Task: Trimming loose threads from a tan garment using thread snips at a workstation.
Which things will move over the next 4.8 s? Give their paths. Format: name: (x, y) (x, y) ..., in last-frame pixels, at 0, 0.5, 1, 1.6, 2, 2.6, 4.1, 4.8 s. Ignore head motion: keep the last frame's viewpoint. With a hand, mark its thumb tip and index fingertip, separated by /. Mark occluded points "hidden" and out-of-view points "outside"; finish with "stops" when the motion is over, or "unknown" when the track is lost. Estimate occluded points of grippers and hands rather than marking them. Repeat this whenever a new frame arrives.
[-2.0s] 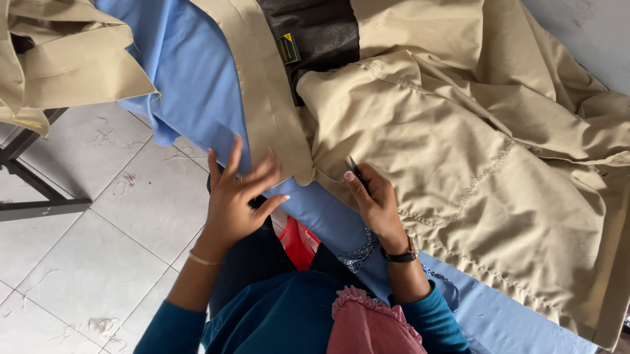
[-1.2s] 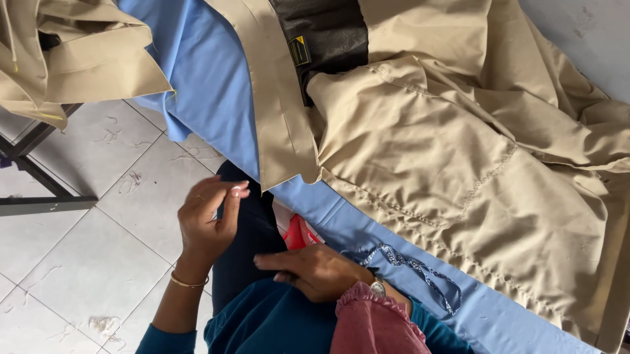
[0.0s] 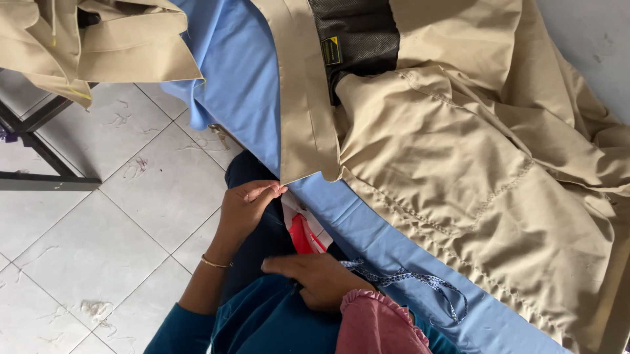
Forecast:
tan shirt with black mesh lining: (463, 148) (462, 149) (468, 145) (468, 145) (478, 144) (476, 140) (470, 135) (471, 136)
black thread snips with patterned cord: hidden hidden hidden (369, 183) (367, 165) (374, 157) (347, 157) (346, 157)
left hand: (276, 188)/(281, 186) (279, 186)/(283, 187) (264, 211)/(263, 211) (298, 193)/(299, 182) (328, 159)/(326, 159) (331, 149)/(330, 153) (327, 150)/(328, 154) (323, 151)/(325, 155)
right hand: (313, 281)/(268, 261) (294, 263)/(268, 250) (307, 258)/(277, 250) (348, 179)/(344, 167) (351, 156)/(345, 162) (349, 152)/(350, 156) (345, 162)/(354, 163) (345, 162)/(353, 163)

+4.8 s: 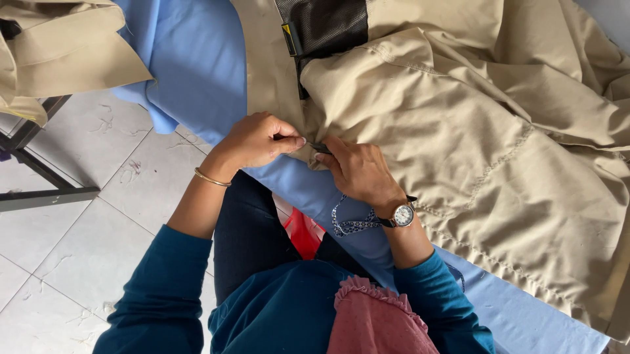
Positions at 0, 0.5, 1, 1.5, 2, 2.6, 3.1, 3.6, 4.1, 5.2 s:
black thread snips with patterned cord: (321, 148) (322, 150) (317, 149) (318, 149) (318, 149) (320, 151) (327, 146) (334, 148) (335, 162) (325, 167)
left hand: (297, 144)/(301, 147) (297, 144)/(299, 148) (301, 146)/(303, 148) (301, 147)/(301, 148) (300, 146)/(302, 148) (299, 144)/(301, 143) (299, 143)/(300, 146) (305, 163)/(302, 150) (299, 152)/(296, 159) (307, 153)/(301, 177)
right hand: (319, 154)/(329, 154) (320, 155)/(329, 156) (317, 155)/(329, 156) (319, 153)/(331, 159) (319, 156)/(328, 156) (320, 157)/(328, 156) (320, 147)/(327, 149) (312, 153)/(315, 139) (309, 174)/(315, 173) (321, 174)/(332, 177)

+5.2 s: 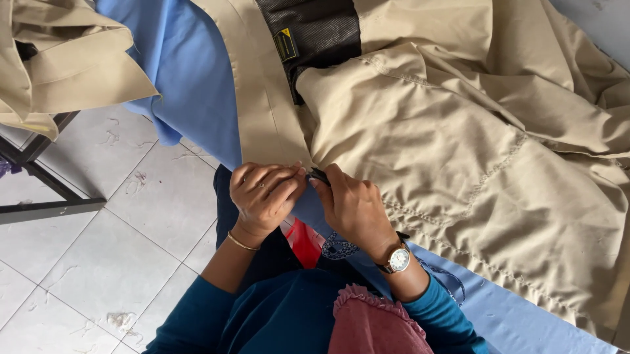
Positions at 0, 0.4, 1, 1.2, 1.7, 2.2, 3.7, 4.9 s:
black thread snips with patterned cord: (320, 176) (345, 175) (337, 178) (333, 176) (329, 175) (325, 174) (325, 180) (495, 245)
left hand: (302, 163)/(297, 186) (295, 164)/(296, 187) (298, 165)/(295, 168) (295, 166)/(293, 168) (308, 179)/(302, 172) (303, 172)/(303, 167) (308, 174)/(305, 167) unknown
right hand: (316, 183)/(327, 186) (327, 180)/(332, 181) (309, 182)/(314, 179) (311, 182)/(309, 177) (311, 182)/(308, 174) (322, 181)/(324, 183) (318, 184)/(335, 189) (499, 242)/(492, 239)

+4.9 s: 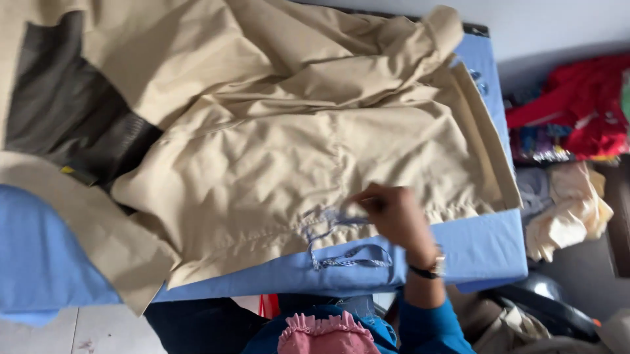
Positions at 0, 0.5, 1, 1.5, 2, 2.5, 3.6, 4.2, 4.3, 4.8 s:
black thread snips with patterned cord: (372, 205) (378, 222) (385, 240) (391, 257) (378, 250) (369, 250) stops
right hand: (373, 200)/(367, 202) (492, 238)/(480, 223) (420, 291)/(395, 286) (387, 248)/(375, 237) (371, 253)/(376, 234) (361, 251)/(370, 243) (360, 252)/(369, 242) (361, 250)/(369, 243) (361, 250)/(369, 243) (360, 251)/(368, 248)

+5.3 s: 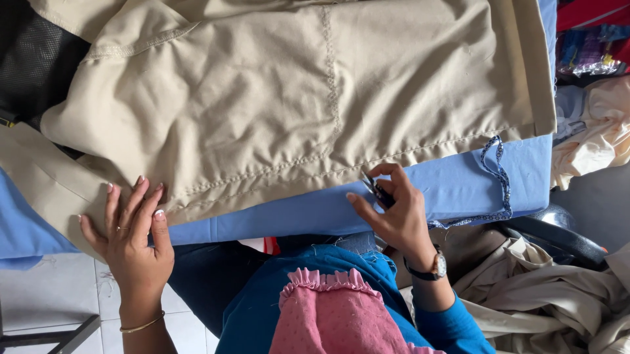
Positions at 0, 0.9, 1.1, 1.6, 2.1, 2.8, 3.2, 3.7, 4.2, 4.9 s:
tan shirt with black mesh lining: (246, 55) (246, 55) (246, 55) (246, 55) (216, 59) (241, 47) (219, 53) (230, 60) (219, 86) (226, 89)
black thread snips with patterned cord: (378, 192) (408, 226) (425, 193) (423, 219) (473, 187) (541, 142) (468, 170) (368, 209) (256, 251) (361, 206)
left hand: (157, 212)/(162, 192) (155, 229)/(125, 200) (154, 229)/(125, 199) (137, 236)/(134, 217) (63, 259)/(65, 235) (146, 162)/(141, 177) (140, 220)/(135, 232) (173, 229)/(139, 200) (190, 243)/(181, 189) (99, 263)/(78, 250)
right hand: (352, 193)/(368, 180) (395, 219)/(411, 231) (404, 191)/(402, 169) (407, 220)/(417, 234) (482, 140)/(504, 136) (504, 132)/(526, 116) (509, 71)/(504, 90) outside (274, 239)/(240, 239) (322, 209)/(322, 205)

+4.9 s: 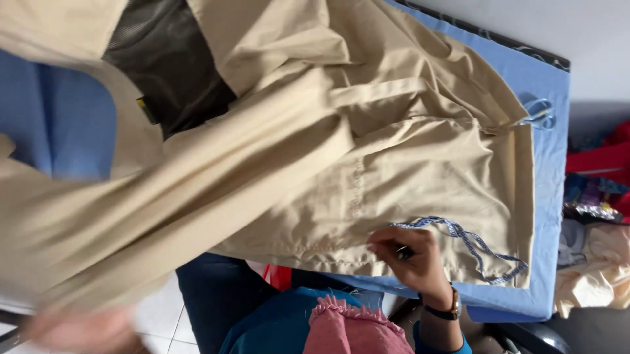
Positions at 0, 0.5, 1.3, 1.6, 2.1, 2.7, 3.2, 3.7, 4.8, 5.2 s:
tan shirt with black mesh lining: (320, 138) (313, 134) (311, 136) (301, 135) (303, 137) (301, 137) (308, 133) stops
black thread snips with patterned cord: (404, 253) (418, 220) (319, 180) (357, 197) (311, 253) (319, 229) (322, 233) (325, 233) (338, 206) (334, 175)
left hand: (171, 238)/(162, 221) (60, 331)/(21, 325) (186, 194)/(180, 195) (171, 208)/(162, 209) (233, 216)/(227, 210) (194, 192)/(190, 187) (186, 180)/(189, 174) (255, 153)/(254, 146) (85, 280)/(98, 292) (117, 344)/outside
right hand: (370, 247)/(371, 244) (392, 211)/(390, 211) (301, 173)/(308, 174) (343, 199)/(337, 206) (288, 255)/(310, 264) (297, 232)/(312, 246) (299, 236)/(313, 249) (299, 236)/(310, 247) (316, 207)/(321, 218) (311, 174)/(320, 202)

